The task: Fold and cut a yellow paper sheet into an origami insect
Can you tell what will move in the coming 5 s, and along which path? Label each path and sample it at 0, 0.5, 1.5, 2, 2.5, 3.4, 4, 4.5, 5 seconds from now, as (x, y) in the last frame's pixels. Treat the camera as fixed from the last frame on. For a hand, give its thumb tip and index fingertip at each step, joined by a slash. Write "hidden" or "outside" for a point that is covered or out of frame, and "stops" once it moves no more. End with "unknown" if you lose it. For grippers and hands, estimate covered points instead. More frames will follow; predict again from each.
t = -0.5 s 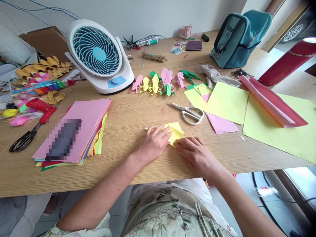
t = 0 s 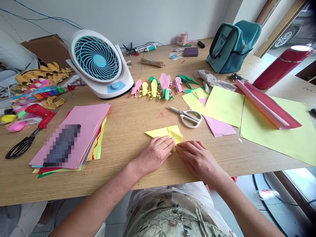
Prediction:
left hand: (170, 151)/(177, 143) (170, 152)/(176, 143) (171, 153)/(174, 148) (171, 153)/(174, 148) (171, 153)/(176, 146) (171, 153)/(176, 143) (171, 153)/(176, 144) (175, 148)/(176, 136) (173, 142)/(173, 131)
right hand: (182, 155)/(174, 150) (186, 147)/(178, 139) (174, 140)/(170, 133) (171, 136)/(169, 130) (175, 139)/(173, 134) (181, 141)/(175, 133) (187, 147)/(180, 137) (183, 149)/(175, 139) (184, 149)/(176, 140)

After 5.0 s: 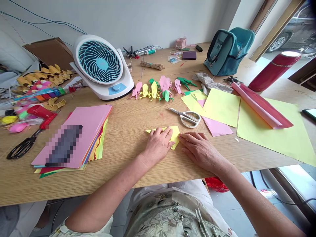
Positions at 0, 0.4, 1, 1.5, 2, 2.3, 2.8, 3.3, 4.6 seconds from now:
folded yellow paper: (172, 134) (171, 134) (172, 135) (172, 136) (172, 136) (170, 136) (165, 131) (162, 132) (164, 137)
left hand: (173, 142)/(173, 131) (174, 142)/(173, 131) (175, 142)/(173, 132) (174, 147)/(173, 131) (174, 149)/(174, 131) (175, 152)/(173, 129) (167, 138)/(170, 129) (173, 143)/(168, 124) (155, 124)/(156, 128)
right hand: (184, 148)/(176, 139) (176, 141)/(174, 133) (182, 150)/(179, 138) (184, 158)/(175, 149) (187, 148)/(180, 141) (179, 137)/(175, 130) (176, 131)/(169, 127) (172, 128)/(170, 127) (168, 131)/(169, 134)

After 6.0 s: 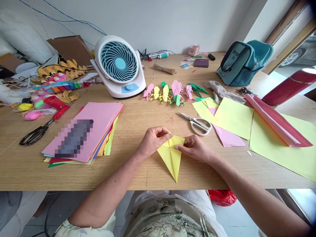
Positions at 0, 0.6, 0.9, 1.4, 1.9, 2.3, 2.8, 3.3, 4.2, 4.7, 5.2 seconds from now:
folded yellow paper: (172, 154) (174, 139) (171, 131) (179, 134) (172, 130) (175, 132) (179, 144) (180, 149) (180, 141) (173, 142) (175, 152)
left hand: (176, 135)/(170, 139) (172, 132)/(170, 131) (168, 129)/(167, 128) (168, 137)/(173, 139) (169, 131)/(161, 132) (169, 132)/(167, 135) (177, 141)/(182, 142) (178, 141)/(179, 124) (178, 137)/(174, 130) (173, 135)/(171, 134) (175, 142)/(177, 133)
right hand: (174, 148)/(186, 152) (181, 137)/(186, 146) (181, 136)/(182, 141) (189, 129)/(181, 122) (184, 133)/(187, 132) (185, 134)/(186, 134) (186, 136)/(186, 138) (183, 140)/(180, 140) (185, 135)/(185, 136) (186, 133)/(183, 136) (183, 141)/(179, 132)

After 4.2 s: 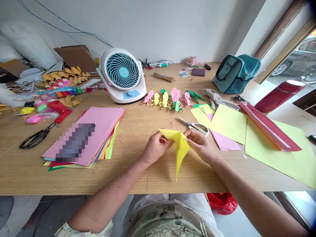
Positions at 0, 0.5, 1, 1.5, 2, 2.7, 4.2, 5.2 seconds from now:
folded yellow paper: (179, 145) (173, 145) (175, 155) (177, 154) (180, 152) (179, 148) (166, 156) (170, 159)
left hand: (177, 141)/(174, 134) (173, 139)/(171, 138) (175, 146)/(176, 137) (173, 151)/(175, 143) (183, 170)/(181, 152) (177, 163)/(177, 163) (160, 142)/(163, 142) (164, 164)/(166, 163)
right hand: (185, 139)/(184, 140) (185, 137)/(182, 140) (182, 145)/(179, 137) (182, 146)/(179, 136) (185, 142)/(182, 135) (184, 137)/(182, 136) (178, 157)/(172, 159) (172, 155)/(161, 155)

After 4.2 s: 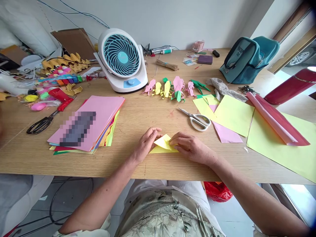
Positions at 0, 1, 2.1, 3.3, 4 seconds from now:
folded yellow paper: (164, 145) (168, 148) (177, 153) (179, 153) (171, 136)
left hand: (159, 131)/(162, 131) (161, 153)/(165, 152) (174, 154)/(178, 146) (175, 150)/(176, 148) (171, 139)/(167, 118)
right hand: (177, 147)/(170, 148) (170, 144)/(159, 145) (181, 147)/(180, 148) (182, 150)/(181, 150) (182, 138)/(181, 141)

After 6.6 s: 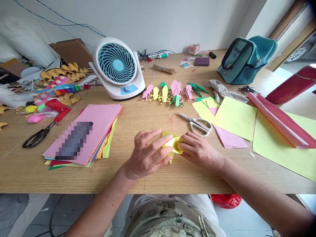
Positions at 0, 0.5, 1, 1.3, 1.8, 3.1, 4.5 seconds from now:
folded yellow paper: (172, 144) (178, 148) (177, 158) (176, 159) (178, 160) (179, 161) (177, 159)
left hand: (170, 156)/(173, 150) (171, 147)/(183, 138) (166, 151)/(171, 153) (167, 152)/(168, 153) (165, 152)/(165, 154) (162, 150)/(162, 152) (161, 150)/(161, 149)
right hand: (180, 148)/(180, 151) (186, 148)/(187, 150) (185, 160)/(185, 159) (185, 154)/(186, 155) (184, 157)/(182, 152) (187, 155)/(189, 156) (183, 160)/(186, 161)

